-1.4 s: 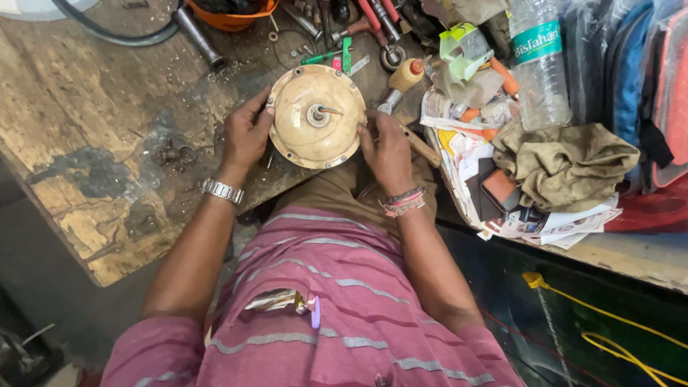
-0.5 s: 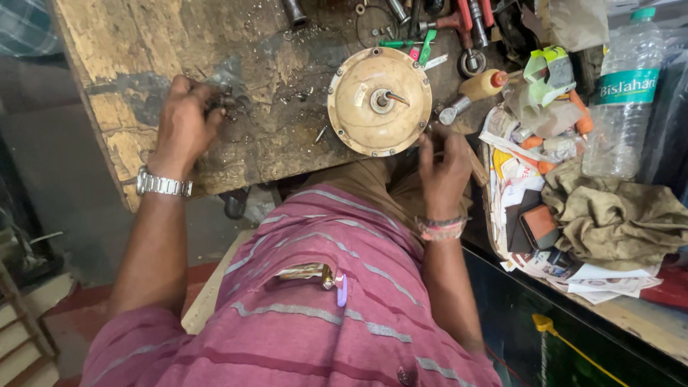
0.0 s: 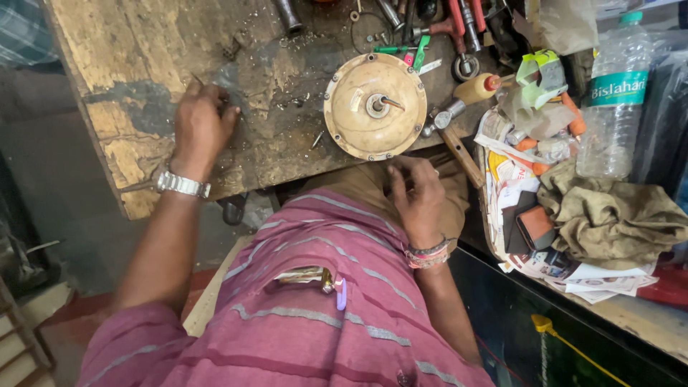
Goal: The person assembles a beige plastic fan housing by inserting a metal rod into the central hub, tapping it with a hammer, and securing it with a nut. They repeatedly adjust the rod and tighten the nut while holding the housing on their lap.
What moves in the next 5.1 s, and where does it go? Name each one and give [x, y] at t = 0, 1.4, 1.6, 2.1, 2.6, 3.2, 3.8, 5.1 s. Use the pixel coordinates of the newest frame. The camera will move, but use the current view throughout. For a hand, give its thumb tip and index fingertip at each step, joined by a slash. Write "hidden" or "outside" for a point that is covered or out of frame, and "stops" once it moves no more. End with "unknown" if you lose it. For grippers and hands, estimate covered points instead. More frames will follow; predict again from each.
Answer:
beige round fan housing: [375, 106] [388, 110] [386, 113] [387, 113] [386, 103] stops
left hand: [232, 105]/[223, 96] [348, 137]/[342, 138] [346, 139]/[334, 138] [335, 124]/[325, 125] [291, 132]/[282, 122] [314, 102]/[314, 98] [337, 103]/[336, 104] [341, 111]/[334, 105]
right hand: [392, 166]/[398, 160] [381, 188]/[386, 173] [380, 188]/[385, 173] [397, 175]/[410, 163] [426, 151]/[460, 129] [411, 168]/[428, 148] [408, 171]/[422, 153] [411, 170]/[422, 152]

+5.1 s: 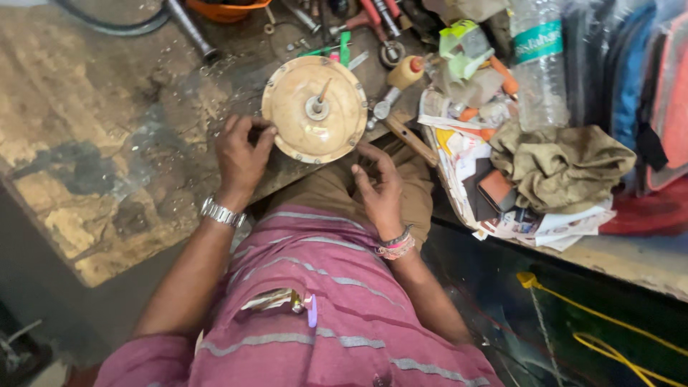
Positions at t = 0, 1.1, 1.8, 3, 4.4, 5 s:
khaki cloth rag: [562, 166] [583, 153] [387, 201] [183, 173] stops
left hand: [271, 130]/[263, 126] [286, 148]/[279, 134] [401, 245]/[422, 208] [279, 180]/[248, 134] [341, 118]/[312, 72] [342, 121]/[311, 75]
right hand: [355, 168]/[360, 148] [549, 168]/[604, 157] [376, 214]/[415, 160] [347, 25]/[348, 7] [446, 153]/[463, 120] [437, 156]/[438, 130]

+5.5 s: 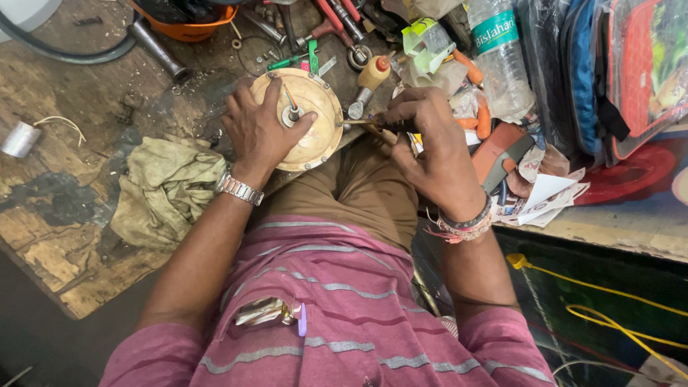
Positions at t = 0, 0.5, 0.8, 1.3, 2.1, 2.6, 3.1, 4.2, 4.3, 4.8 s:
black-handled screwdriver: [389, 123] [382, 100] [376, 95] [384, 106] [388, 107] [379, 103] [380, 103] [405, 112] [403, 114] [394, 106]
left hand: [314, 120]/[276, 80] [314, 120]/[277, 80] [313, 122]/[279, 85] [316, 122]/[278, 84] [314, 124]/[276, 85] [313, 125]/[274, 85] [313, 126]/[272, 89] [295, 148]/[254, 110] [294, 151]/[256, 101] [323, 143]/[283, 83]
right hand: [399, 142]/[395, 117] [364, 107]/[368, 59] [368, 115]/[364, 50] [367, 105]/[390, 55] [372, 112]/[400, 69] [366, 119]/[385, 65] [374, 119]/[371, 77] [392, 118]/[434, 74] [394, 120]/[433, 78] [382, 114]/[415, 72]

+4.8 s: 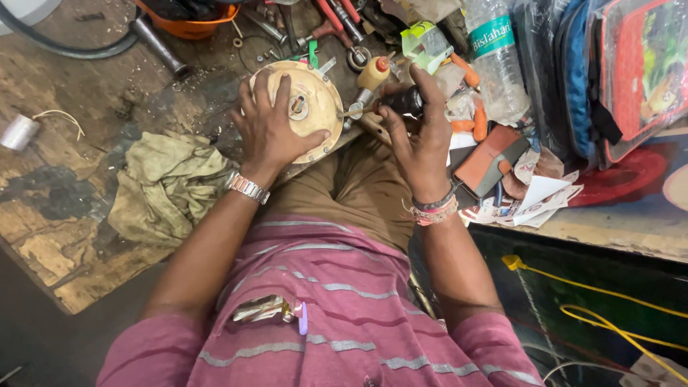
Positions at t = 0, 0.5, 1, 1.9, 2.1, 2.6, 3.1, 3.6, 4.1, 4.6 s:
black-handled screwdriver: [393, 103] [392, 99] [394, 70] [377, 92] [382, 84] [386, 86] [373, 91] [374, 92] [398, 86] [396, 90]
left hand: [322, 140]/[283, 81] [325, 137]/[285, 77] [329, 134]/[292, 76] [326, 134]/[286, 75] [326, 136]/[285, 76] [323, 140]/[280, 83] [321, 140]/[281, 81] [322, 142]/[282, 84] [307, 143]/[263, 90] [315, 127]/[286, 64]
right hand: [382, 111]/[415, 69] [381, 104]/[413, 62] [372, 83]/[375, 19] [357, 95]/[370, 42] [363, 96]/[371, 35] [371, 100]/[382, 47] [373, 102]/[383, 54] [372, 103]/[385, 54] [391, 95]/[415, 52] [386, 102]/[413, 54]

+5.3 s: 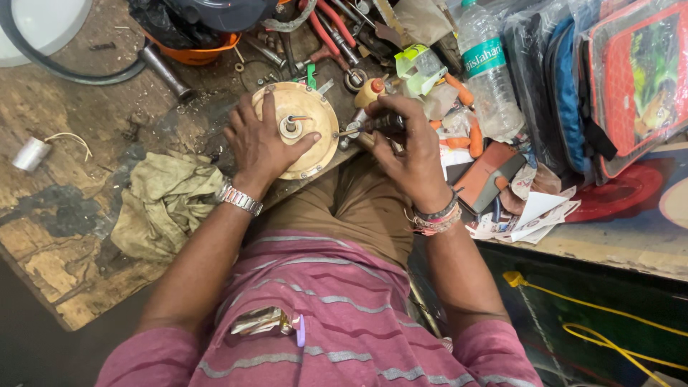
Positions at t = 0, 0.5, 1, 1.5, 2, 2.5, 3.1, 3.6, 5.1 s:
black-handled screwdriver: [382, 125] [378, 128] [380, 128] [364, 119] [372, 116] [378, 108] [385, 100] [362, 104] [363, 108]
left hand: [317, 139]/[267, 93] [317, 140]/[265, 94] [320, 141]/[269, 94] [320, 142]/[272, 96] [316, 134]/[268, 94] [307, 120]/[269, 97] [308, 121]/[270, 100] [309, 126]/[273, 98] [306, 129]/[268, 100]
right hand: [377, 134]/[384, 98] [371, 140]/[375, 111] [378, 139]/[380, 107] [356, 120]/[371, 77] [357, 126]/[378, 80] [366, 113]/[391, 73] [372, 103]/[397, 57] [348, 115]/[347, 75] [370, 127]/[358, 98]

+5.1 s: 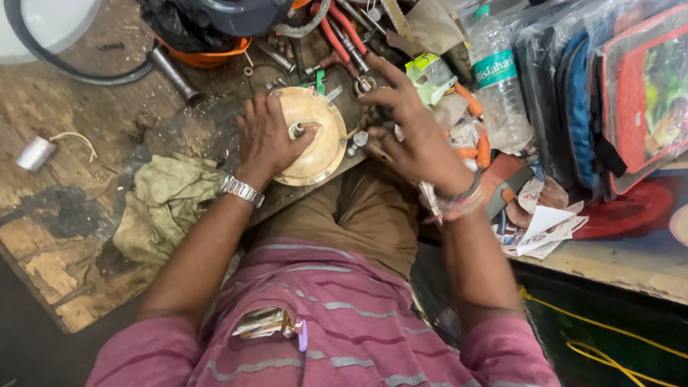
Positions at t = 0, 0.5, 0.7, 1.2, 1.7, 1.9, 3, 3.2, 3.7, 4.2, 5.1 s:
black-handled screwdriver: [375, 113] [377, 111] [399, 114] [381, 91] [368, 76] [362, 76] [371, 92] [370, 87] [371, 93] [368, 83] [366, 85]
left hand: [315, 131]/[278, 102] [315, 130]/[282, 99] [314, 137]/[305, 91] [300, 128]/[297, 121] [306, 130]/[295, 120] [307, 130]/[302, 117] [315, 133]/[307, 99] stops
right hand: [381, 132]/[371, 103] [366, 122]/[383, 82] [394, 119]/[417, 78] [373, 95]/[400, 57] [357, 80]/[381, 40] [345, 89]/[359, 33] [393, 63]/[379, 57] [387, 47]/[371, 54] [387, 67]/[373, 83] [373, 47]/[359, 74] [368, 67]/[352, 83]

